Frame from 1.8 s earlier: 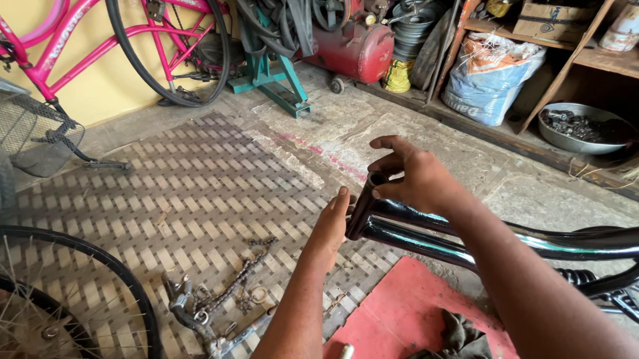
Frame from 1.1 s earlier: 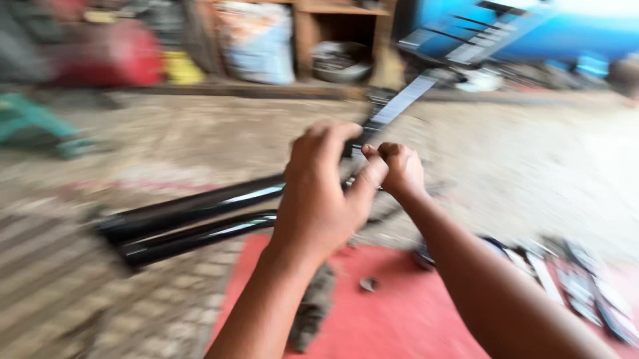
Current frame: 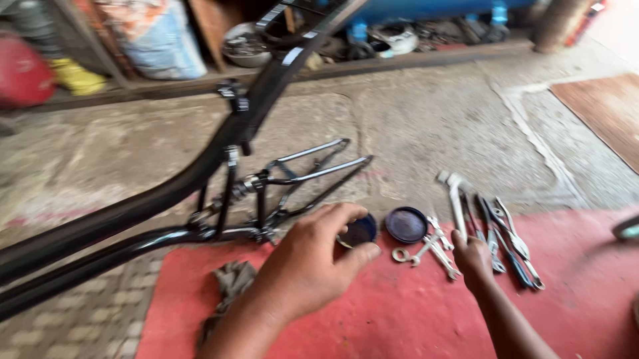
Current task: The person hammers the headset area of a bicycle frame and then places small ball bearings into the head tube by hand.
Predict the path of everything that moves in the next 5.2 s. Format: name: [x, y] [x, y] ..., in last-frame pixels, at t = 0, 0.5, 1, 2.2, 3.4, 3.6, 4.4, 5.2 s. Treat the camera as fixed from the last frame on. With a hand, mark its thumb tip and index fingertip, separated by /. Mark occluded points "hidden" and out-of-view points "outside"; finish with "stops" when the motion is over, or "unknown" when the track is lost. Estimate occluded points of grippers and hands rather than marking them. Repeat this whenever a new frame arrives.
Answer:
black bicycle frame: [205, 170] [205, 170] [205, 170] [270, 145] [273, 142] [269, 145] [274, 146] [276, 139]
steel claw hammer: [457, 209] [208, 57] [40, 172] outside outside outside outside outside
left hand: [368, 250]/[360, 214] outside outside outside outside outside outside outside
right hand: [454, 233]/[458, 247] [166, 61]/[188, 65] [0, 169]/[23, 178] outside outside outside outside outside

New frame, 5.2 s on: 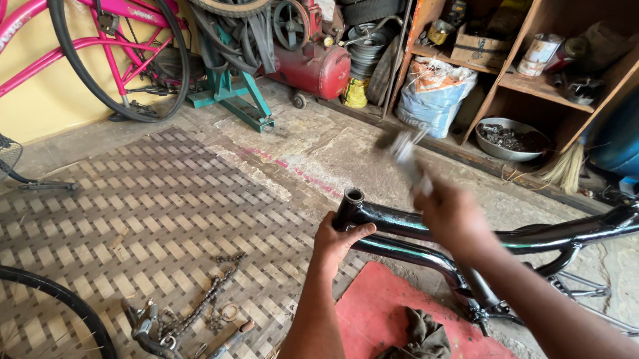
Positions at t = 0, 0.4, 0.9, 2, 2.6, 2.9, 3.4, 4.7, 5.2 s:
black bicycle frame: [524, 240] [537, 237] [518, 242] [538, 241] [523, 239] [520, 242] [530, 240] [487, 238] [488, 235]
steel claw hammer: [421, 182] [440, 183] [405, 220] [393, 188] [406, 199] [406, 215] [408, 165] [429, 163] [408, 154]
right hand: [415, 195]/[414, 160] [443, 176]/[437, 146] [401, 229]/[399, 202] [391, 195]/[388, 174] [410, 188]/[404, 170] [406, 220]/[400, 195] [409, 176]/[408, 155] [425, 159]/[422, 152] [402, 165]/[400, 151]

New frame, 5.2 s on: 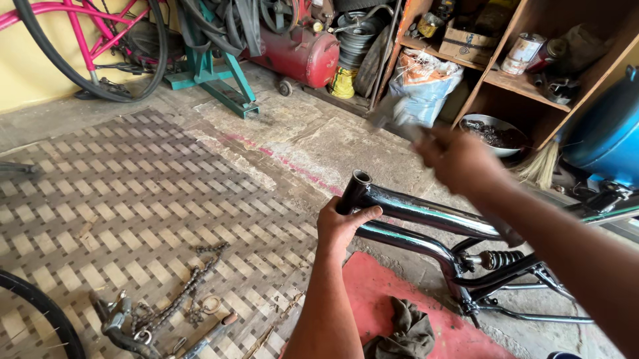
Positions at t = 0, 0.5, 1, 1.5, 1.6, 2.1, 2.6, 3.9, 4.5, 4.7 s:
black bicycle frame: [484, 227] [467, 229] [512, 234] [525, 239] [523, 236] [523, 236] [554, 240] [521, 243] [455, 233] [506, 222]
steel claw hammer: [424, 140] [420, 165] [405, 299] [394, 351] stops
metal headset cup ring: hidden hidden hidden outside outside [402, 288] [350, 226] hidden hidden hidden
metal headset cup ring: [361, 177] [361, 177] [361, 177] [361, 177] [361, 177] [361, 177] [361, 177] [337, 192] hidden hidden
left hand: [379, 210]/[359, 207] [380, 214]/[362, 210] [383, 221]/[357, 208] [324, 205]/[327, 213] [292, 209]/[315, 214] [305, 220]/[304, 233] [403, 205]/[396, 225] [549, 239]/[550, 219] [611, 183]/[577, 181] [624, 113]/[590, 132]
right hand: [412, 153]/[408, 138] [420, 166]/[420, 163] [394, 303]/[399, 296] [424, 332]/[430, 326] [445, 355]/[453, 339] [398, 302]/[402, 287] [504, 195]/[494, 194] [572, 296]/[531, 290] [569, 256]/[540, 244] outside/[602, 202]

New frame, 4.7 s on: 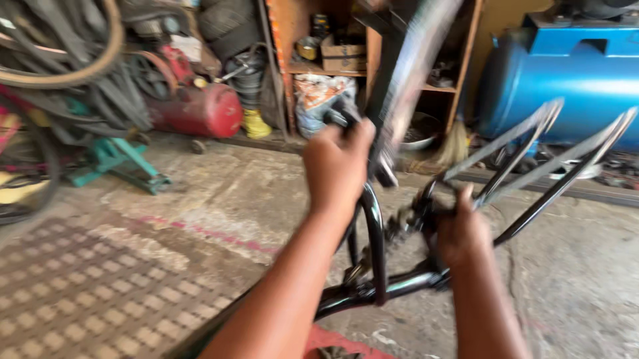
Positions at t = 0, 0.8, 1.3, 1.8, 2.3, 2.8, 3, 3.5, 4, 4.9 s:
black bicycle frame: [374, 239] [275, 315] [258, 231] [239, 262] [240, 273] [184, 291] [167, 293] [172, 357] [172, 357] [210, 302]
metal headset cup ring: hidden hidden hidden hidden hidden hidden outside [56, 279] [184, 238] [405, 356]
left hand: [369, 127]/[359, 149] [75, 310]/[99, 299] [157, 343]/[174, 340] [159, 354]/[184, 336] outside/[192, 342] outside/[169, 356] outside outside/[43, 212] [126, 226]/[175, 227] outside/[305, 336]
right hand: [471, 188]/[446, 195] [67, 229]/[91, 151] [80, 326]/[46, 290] [82, 341]/[47, 321] [105, 335]/[71, 315] [110, 347]/[74, 320] [99, 343]/[59, 329] [41, 344]/[44, 274] [173, 271]/[183, 226] outside/[405, 343]

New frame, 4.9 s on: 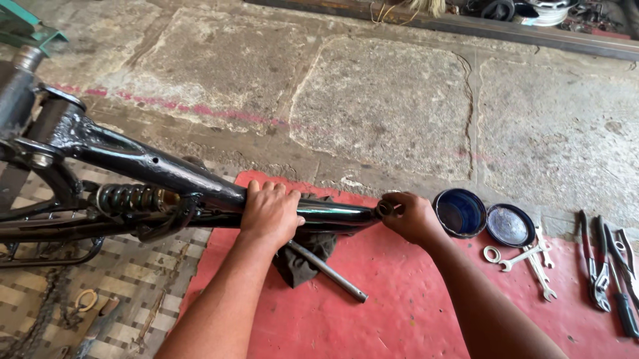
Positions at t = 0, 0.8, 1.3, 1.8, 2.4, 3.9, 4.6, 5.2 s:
steel claw hammer: [321, 266] [318, 264] [337, 290] [434, 236] [414, 247] [412, 237] stops
left hand: [302, 220]/[291, 202] [303, 220]/[294, 201] [306, 218]/[298, 195] [374, 229]/[356, 201] [392, 223]/[382, 202] [388, 221]/[380, 203] [391, 224]/[377, 201] [390, 222]/[373, 206]
right hand: [385, 214]/[385, 199] [326, 277]/[325, 258] [348, 308]/[352, 293] [434, 235]/[434, 233] [414, 224]/[416, 205] [410, 229]/[417, 196] stops

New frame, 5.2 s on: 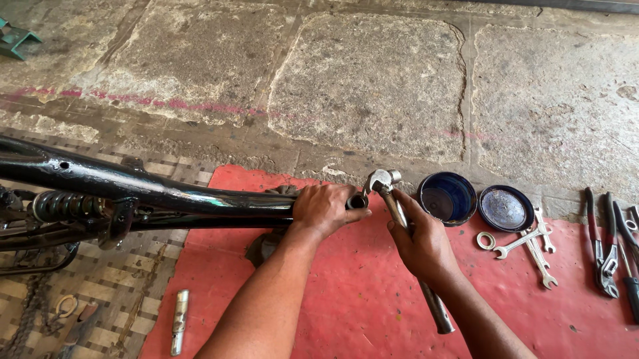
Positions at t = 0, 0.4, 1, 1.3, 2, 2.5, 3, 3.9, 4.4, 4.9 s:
steel claw hammer: [404, 229] [406, 221] [391, 227] [391, 227] [398, 218] [385, 221] [413, 219] [395, 217] [389, 213] [426, 186]
left hand: [370, 216]/[353, 199] [360, 207]/[356, 209] [326, 231]/[310, 205] [325, 230]/[311, 207] [321, 227]/[309, 205] stops
right hand: [391, 224]/[397, 190] [394, 218]/[401, 186] [381, 228]/[386, 192] [380, 224]/[387, 190] [389, 213]/[396, 182] [376, 209]/[380, 182] [407, 207]/[409, 189] [389, 208]/[387, 190] [383, 200]/[389, 186] [421, 183]/[421, 168]

